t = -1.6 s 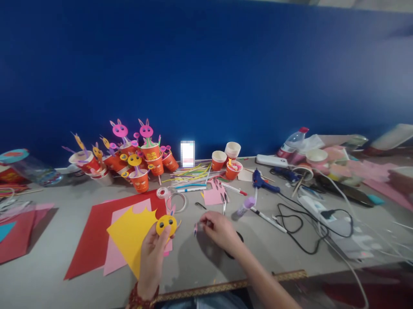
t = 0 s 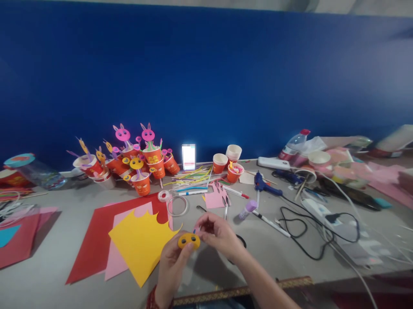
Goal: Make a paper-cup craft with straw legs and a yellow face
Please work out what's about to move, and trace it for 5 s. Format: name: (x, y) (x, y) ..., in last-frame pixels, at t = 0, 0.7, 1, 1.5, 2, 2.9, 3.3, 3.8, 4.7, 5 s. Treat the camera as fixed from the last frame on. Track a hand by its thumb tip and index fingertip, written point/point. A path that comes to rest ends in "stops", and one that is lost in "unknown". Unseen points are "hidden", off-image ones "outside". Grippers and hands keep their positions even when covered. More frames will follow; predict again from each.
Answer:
yellow paper bunny face on a straw: (189, 241) (201, 249) (202, 249) (202, 249) (202, 249) (199, 245) (198, 244) (199, 245) (197, 242) (196, 241)
small pink paper ear: (196, 230) (202, 226) (202, 229) (202, 227) (203, 227) (207, 229) (207, 229) (208, 229) (208, 227) (204, 227)
left hand: (190, 241)/(194, 238) (203, 249)/(206, 241) (204, 248)/(209, 243) (203, 247)/(206, 240) (203, 247)/(207, 244) (202, 243)/(205, 254) (203, 244)/(205, 253) (202, 244)/(207, 251) (202, 241)/(204, 253) (199, 240)/(203, 241)
right hand: (195, 235)/(197, 230) (199, 227)/(208, 224) (198, 234)/(207, 229) (198, 235)/(207, 229) (198, 238)/(207, 230) (201, 236)/(197, 225) (200, 235)/(196, 224) (202, 235)/(193, 224) (200, 240)/(192, 215) (204, 221)/(201, 213)

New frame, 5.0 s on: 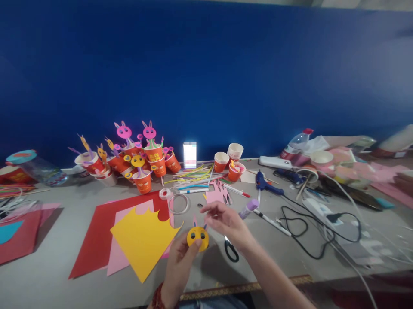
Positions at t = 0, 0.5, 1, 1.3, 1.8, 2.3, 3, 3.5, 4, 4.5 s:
yellow paper bunny face on a straw: (197, 239) (195, 235) (196, 232) (197, 232) (198, 235) (199, 235) (199, 235) (199, 230) (193, 228) (182, 218)
small pink paper ear: (205, 225) (203, 219) (203, 218) (204, 217) (204, 219) (204, 220) (204, 220) (206, 215) (198, 214) (187, 205)
left hand: (201, 238)/(204, 238) (199, 233)/(201, 237) (199, 232)/(200, 241) (199, 234)/(200, 235) (192, 224)/(192, 226) (195, 225)/(193, 230) (196, 224)/(192, 229) (193, 225)/(193, 226) (189, 227)/(187, 230) (177, 218)/(174, 213)
right hand: (206, 219)/(202, 211) (217, 219)/(217, 222) (205, 231)/(208, 239) (206, 229)/(209, 237) (205, 231)/(209, 239) (205, 233)/(209, 240) (205, 232)/(208, 240) (207, 228)/(210, 237) (207, 225)/(207, 231) (200, 236)/(200, 236)

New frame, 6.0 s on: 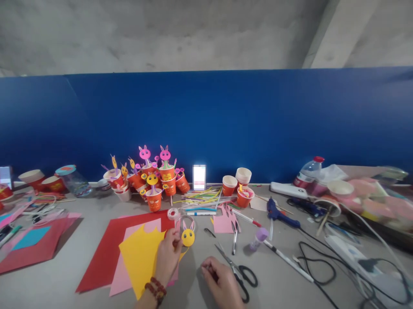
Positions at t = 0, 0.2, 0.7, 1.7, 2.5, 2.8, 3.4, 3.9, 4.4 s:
left hand: (181, 238)/(181, 233) (182, 238)/(182, 233) (185, 240)/(184, 242) (178, 251)/(177, 253) (185, 254)/(189, 256) (193, 266)/(196, 272) stops
right hand: (204, 268)/(204, 274) (204, 268)/(203, 274) (205, 269)/(204, 276) (213, 266)/(210, 267) (231, 191)/(230, 192) (227, 181)/(227, 177) (230, 188)/(230, 183) unknown

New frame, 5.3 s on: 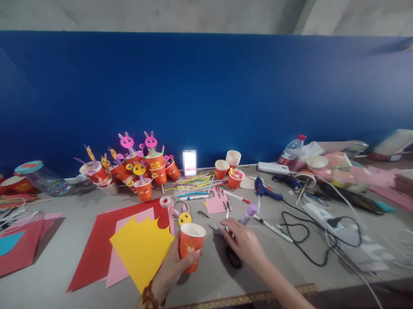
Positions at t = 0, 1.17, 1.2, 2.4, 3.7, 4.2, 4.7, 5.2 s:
red paper cup: (190, 246) (182, 248) (182, 249) (186, 251) (202, 244) (200, 245) (195, 240) (189, 239)
black-handled scissors: (227, 245) (229, 247) (229, 247) (225, 260) (232, 262) (230, 263) (228, 262) (226, 258)
left hand: (198, 251)/(194, 234) (179, 240)/(180, 226) (179, 240)/(177, 224) (182, 238)/(183, 229) (195, 245)/(199, 244) (195, 246)/(199, 245) (194, 249)/(198, 244) (190, 250)/(200, 243)
right hand: (223, 230)/(218, 227) (243, 263)/(232, 253) (244, 263)/(232, 254) (238, 268)/(229, 267) (215, 251)/(209, 253) (213, 251)/(206, 251) (210, 251)/(204, 254) (208, 247)/(203, 258)

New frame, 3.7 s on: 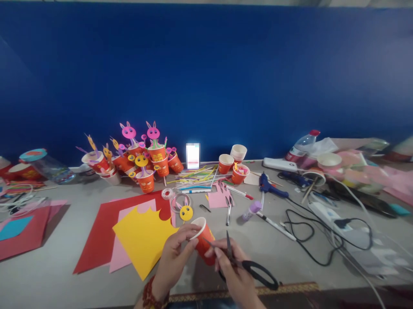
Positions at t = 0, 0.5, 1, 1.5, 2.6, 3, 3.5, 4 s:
red paper cup: (204, 239) (202, 240) (196, 234) (191, 233) (180, 237) (181, 232) (181, 235) (181, 237)
black-handled scissors: (234, 259) (232, 260) (230, 258) (229, 255) (214, 261) (220, 245) (223, 256) (224, 259)
left hand: (196, 239)/(201, 238) (196, 240)/(201, 239) (195, 243)/(200, 238) (191, 244)/(201, 238) (183, 243)/(190, 243) (187, 244)/(197, 238) (187, 243)/(195, 242) (187, 243)/(195, 245)
right hand: (216, 247)/(210, 248) (214, 247)/(207, 245) (211, 246)/(205, 249) (210, 243)/(204, 253) (202, 254)/(193, 252) (206, 237)/(200, 250) (206, 246)/(200, 247) (206, 250)/(200, 246)

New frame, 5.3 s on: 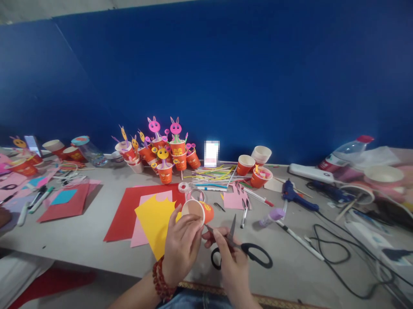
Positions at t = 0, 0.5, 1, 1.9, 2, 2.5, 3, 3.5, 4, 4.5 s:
red paper cup: (199, 213) (201, 218) (200, 211) (208, 209) (211, 210) (202, 207) (200, 208) (189, 222) (183, 226) (183, 235)
black-handled scissors: (232, 244) (229, 247) (228, 250) (235, 243) (232, 245) (231, 242) (233, 246) (231, 260) (230, 249) (230, 244)
left hand: (197, 228)/(207, 223) (197, 225)/(203, 223) (197, 225)/(200, 227) (204, 232)/(208, 237) (204, 229)/(207, 231) (202, 226)/(202, 228) (205, 229)/(203, 228) (198, 238)/(192, 208) (192, 232)/(185, 219) (198, 234)/(178, 219)
right hand: (215, 230)/(208, 237) (213, 234)/(205, 232) (213, 236)/(205, 235) (217, 231)/(212, 239) (216, 233)/(210, 236) (215, 229)/(209, 235) (216, 232)/(208, 233) (213, 248)/(205, 251) (213, 238)/(210, 251) (211, 232)/(209, 249)

